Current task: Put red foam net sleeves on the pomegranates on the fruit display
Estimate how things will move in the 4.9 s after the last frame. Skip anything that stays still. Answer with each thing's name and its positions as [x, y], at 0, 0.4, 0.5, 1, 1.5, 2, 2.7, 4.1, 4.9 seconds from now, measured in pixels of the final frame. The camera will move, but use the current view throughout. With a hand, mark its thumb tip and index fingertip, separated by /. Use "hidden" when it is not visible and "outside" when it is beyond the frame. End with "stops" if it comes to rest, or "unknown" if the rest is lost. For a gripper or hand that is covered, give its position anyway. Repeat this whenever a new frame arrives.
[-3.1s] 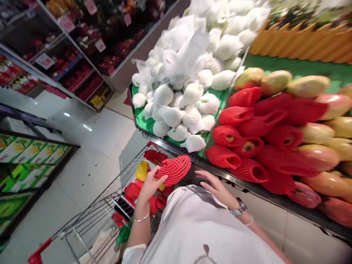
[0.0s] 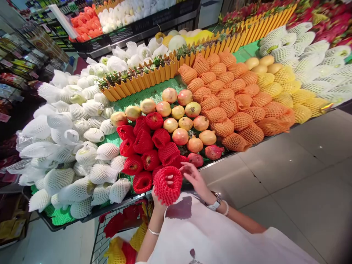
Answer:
red foam net sleeve: hidden hidden hidden [173, 192] [172, 183] [170, 187] [173, 190] [174, 194] [164, 199]
red pomegranate: [195, 160] [194, 160] [194, 159] [203, 164] [204, 168] [185, 179] [183, 181] [180, 187] [169, 193]
right hand: [185, 171]/[181, 164] [192, 164]/[198, 154] [190, 164]/[197, 154] [199, 167]/[206, 157] [211, 174]/[201, 159] [191, 184]/[184, 170] [191, 179]/[176, 182] [182, 191]/[177, 177] [173, 188]/[167, 181]

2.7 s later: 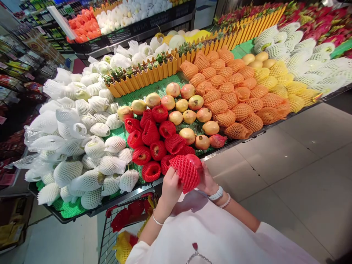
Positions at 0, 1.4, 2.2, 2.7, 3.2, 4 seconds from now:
red foam net sleeve: [184, 172] [185, 175] [175, 182] [182, 177] [182, 177] hidden
red pomegranate: [193, 164] [191, 169] [180, 176] [183, 175] [182, 171] hidden
left hand: [180, 175]/[185, 177] [188, 184]/[182, 164] [176, 184]/[164, 167] [181, 182]/[173, 166] [180, 173]/[177, 162] [198, 184]/[185, 156]
right hand: [200, 161]/[186, 166] [193, 171]/[186, 161] [184, 169]/[177, 165] [196, 160]/[192, 152] [188, 174]/[186, 171] unknown

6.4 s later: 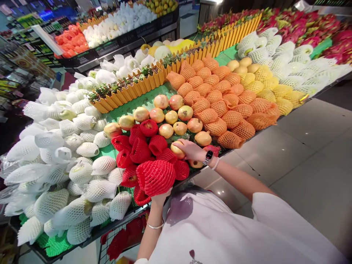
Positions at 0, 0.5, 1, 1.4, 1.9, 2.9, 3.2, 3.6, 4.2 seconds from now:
red foam net sleeve: [156, 177] [168, 157] [179, 139] [178, 140] [171, 139] [198, 152] [196, 152] [194, 155] [193, 158]
red pomegranate: [156, 177] [168, 157] [179, 139] [178, 140] [171, 139] [198, 152] [196, 152] [194, 155] [193, 158]
yellow pomegranate: [178, 149] [172, 141] hidden hidden hidden [174, 141] stops
yellow pomegranate: [196, 162] [196, 162] [196, 162] [195, 158] [191, 144] stops
right hand: [184, 157]/[173, 144] [176, 148]/[168, 137] [180, 138]/[181, 133] [200, 165]/[191, 154] [193, 152]/[187, 141] [208, 145]/[204, 135] [186, 160]/[194, 150] [191, 163]/[200, 150] [191, 166]/[192, 152]

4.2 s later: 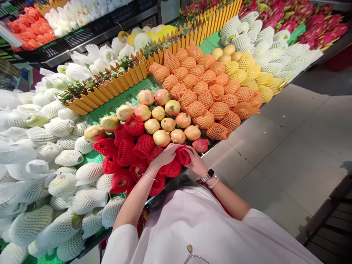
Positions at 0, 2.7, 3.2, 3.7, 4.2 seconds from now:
red foam net sleeve: hidden [120, 250] [114, 253] [104, 258] [146, 214]
right hand: [182, 162]/[182, 148] [186, 218]/[191, 214] [181, 215]/[183, 212] [154, 227]/[146, 230] [163, 190]/[154, 191]

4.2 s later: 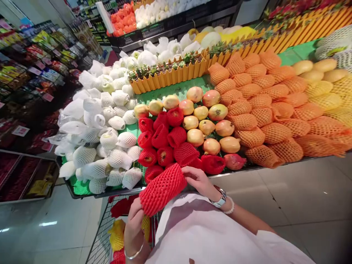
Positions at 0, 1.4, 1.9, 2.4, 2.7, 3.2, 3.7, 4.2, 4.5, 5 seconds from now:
yellow pomegranate: [211, 146] [211, 146] [211, 146] [211, 146] [211, 146] [210, 146] [221, 145] [220, 152] [215, 160] [205, 167]
red foam net sleeve: [163, 189] [179, 180] [179, 178] [182, 183] [178, 179] [172, 176] [192, 163] [200, 161] [200, 165] [202, 166]
left hand: [147, 205]/[149, 205] [175, 166]/[179, 177] unknown
right hand: [184, 179]/[177, 175] [196, 168]/[187, 165] [192, 181]/[184, 168] [190, 184]/[186, 175] [214, 162]/[208, 157] [217, 148]/[206, 140] [220, 154]/[218, 135] [216, 166]/[217, 139] [215, 175]/[210, 143] [206, 173]/[207, 153]

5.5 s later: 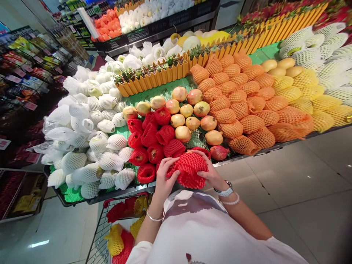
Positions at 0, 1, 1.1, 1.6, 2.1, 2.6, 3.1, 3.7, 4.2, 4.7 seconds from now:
yellow pomegranate: [191, 169] [192, 183] [192, 186] [192, 188] [184, 187] [171, 180] [162, 179] [150, 178] [187, 167] [191, 160]
red foam net sleeve: [189, 169] [193, 183] [193, 186] [194, 187] [185, 186] [173, 179] [162, 179] [150, 178] [186, 166] [189, 160]
left hand: [179, 170]/[180, 160] [171, 180]/[183, 173] [171, 181]/[183, 171] [172, 184]/[173, 168] [180, 202]/[170, 166] [176, 194]/[158, 166] unknown
right hand: [197, 173]/[192, 152] [203, 181]/[184, 161] [202, 183]/[183, 162] [203, 176]/[183, 166] [190, 174]/[180, 171] [184, 175]/[182, 159] [176, 182]/[175, 163] [186, 196]/[178, 187] [210, 166]/[197, 153] [213, 154]/[201, 147]

